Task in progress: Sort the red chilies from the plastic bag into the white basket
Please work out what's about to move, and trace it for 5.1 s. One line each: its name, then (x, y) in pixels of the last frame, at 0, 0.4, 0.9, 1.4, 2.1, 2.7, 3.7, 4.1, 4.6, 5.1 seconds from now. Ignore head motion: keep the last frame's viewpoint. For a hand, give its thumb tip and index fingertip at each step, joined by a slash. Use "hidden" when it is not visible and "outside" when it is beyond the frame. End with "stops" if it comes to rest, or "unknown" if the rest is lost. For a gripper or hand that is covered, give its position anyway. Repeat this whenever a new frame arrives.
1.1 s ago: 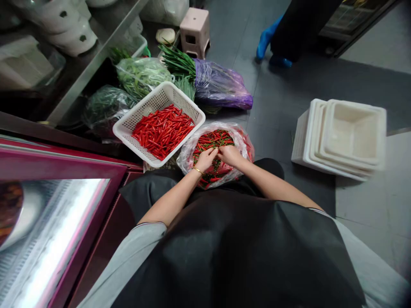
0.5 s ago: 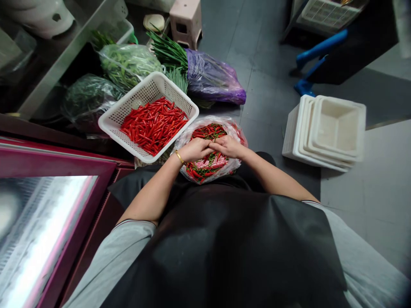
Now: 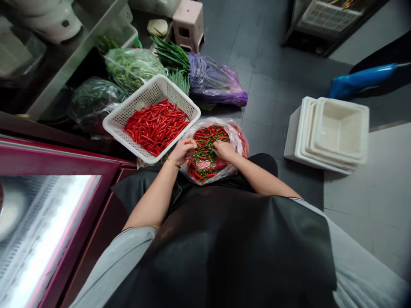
clear plastic bag of red chilies: (211, 151) (211, 151) (211, 151) (211, 151) (211, 151) (212, 151) (222, 137) (220, 137) (221, 144) (215, 142)
small handful of red chilies: hidden hidden (188, 145) (209, 156) (197, 143) (185, 140) (178, 98) (180, 128) (182, 138) (181, 149)
left hand: (197, 145)/(196, 146) (207, 146)/(201, 148) (200, 146)/(197, 148) (213, 160)/(211, 161) (207, 142)/(205, 145) (192, 139)/(191, 141) (190, 100)/(187, 105) (190, 128)/(186, 132) (191, 138)/(189, 142) (188, 151)/(183, 155)
right hand: (213, 150)/(214, 149) (206, 144)/(208, 140) (205, 148)/(208, 149) (211, 149)/(216, 155) (210, 149)/(212, 153) (207, 137)/(210, 127) (254, 112)/(255, 116) (204, 78)/(209, 87) (254, 167)/(256, 163) (237, 146)/(232, 135)

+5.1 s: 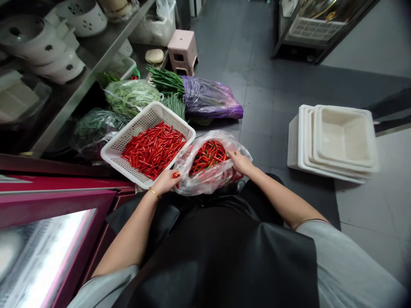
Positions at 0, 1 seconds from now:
small handful of red chilies: (175, 175) (181, 166)
left hand: (183, 176)/(178, 180) (189, 161)/(188, 166)
right hand: (234, 164)/(228, 153) (217, 165)/(219, 163)

